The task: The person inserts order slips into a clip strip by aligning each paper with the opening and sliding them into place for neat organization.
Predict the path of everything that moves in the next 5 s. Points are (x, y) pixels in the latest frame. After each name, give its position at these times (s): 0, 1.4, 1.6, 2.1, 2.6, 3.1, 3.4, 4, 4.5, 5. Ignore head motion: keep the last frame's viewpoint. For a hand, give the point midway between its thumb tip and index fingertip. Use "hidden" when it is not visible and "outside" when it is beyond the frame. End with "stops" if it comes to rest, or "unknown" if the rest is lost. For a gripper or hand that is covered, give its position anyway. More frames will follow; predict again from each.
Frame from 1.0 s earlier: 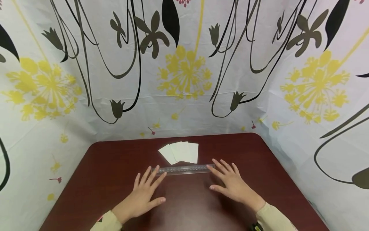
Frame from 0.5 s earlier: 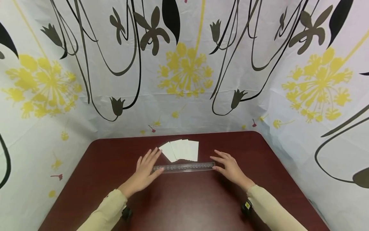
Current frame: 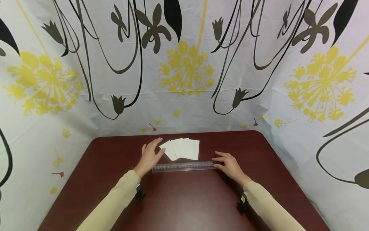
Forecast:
left hand: (167, 143) (166, 149) (165, 149) (168, 150) (166, 150) (166, 150) (167, 151) (166, 149) stops

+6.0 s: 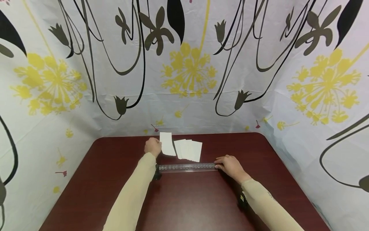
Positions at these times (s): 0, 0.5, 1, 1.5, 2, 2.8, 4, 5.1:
white paper order slip: (167, 144) (161, 145) (155, 146) (148, 149) (145, 151) (139, 166) (146, 180) (147, 180)
left hand: (164, 143) (158, 145) (152, 147) (144, 150) (141, 153) (134, 168) (141, 181) (142, 181)

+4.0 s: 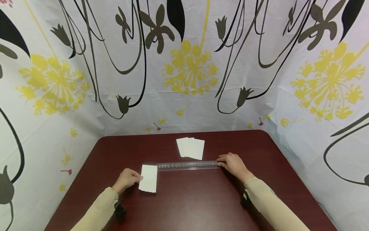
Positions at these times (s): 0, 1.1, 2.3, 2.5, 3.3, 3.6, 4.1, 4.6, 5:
left hand: (144, 180) (145, 179) (149, 178) (150, 178) (148, 178) (150, 175) (162, 184) stops

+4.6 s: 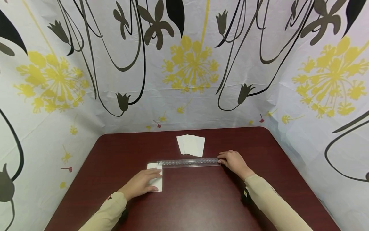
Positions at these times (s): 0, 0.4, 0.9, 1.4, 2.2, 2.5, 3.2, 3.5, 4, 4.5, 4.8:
white paper order slip: (155, 177) (156, 177) (159, 177) (159, 177) (161, 177) (163, 177) (163, 177) (163, 177) (166, 176) stops
left hand: (163, 183) (164, 183) (167, 183) (166, 183) (168, 183) (170, 182) (171, 182) (171, 182) (173, 182) (174, 181) unknown

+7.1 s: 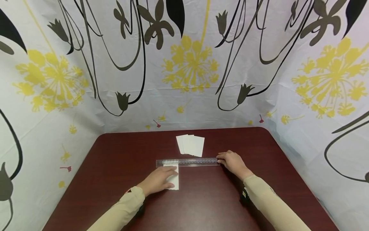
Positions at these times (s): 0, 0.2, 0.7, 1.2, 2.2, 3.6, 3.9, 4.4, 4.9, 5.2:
white paper order slip: hidden (171, 176) (172, 176) (174, 176) hidden (177, 175) (180, 176) stops

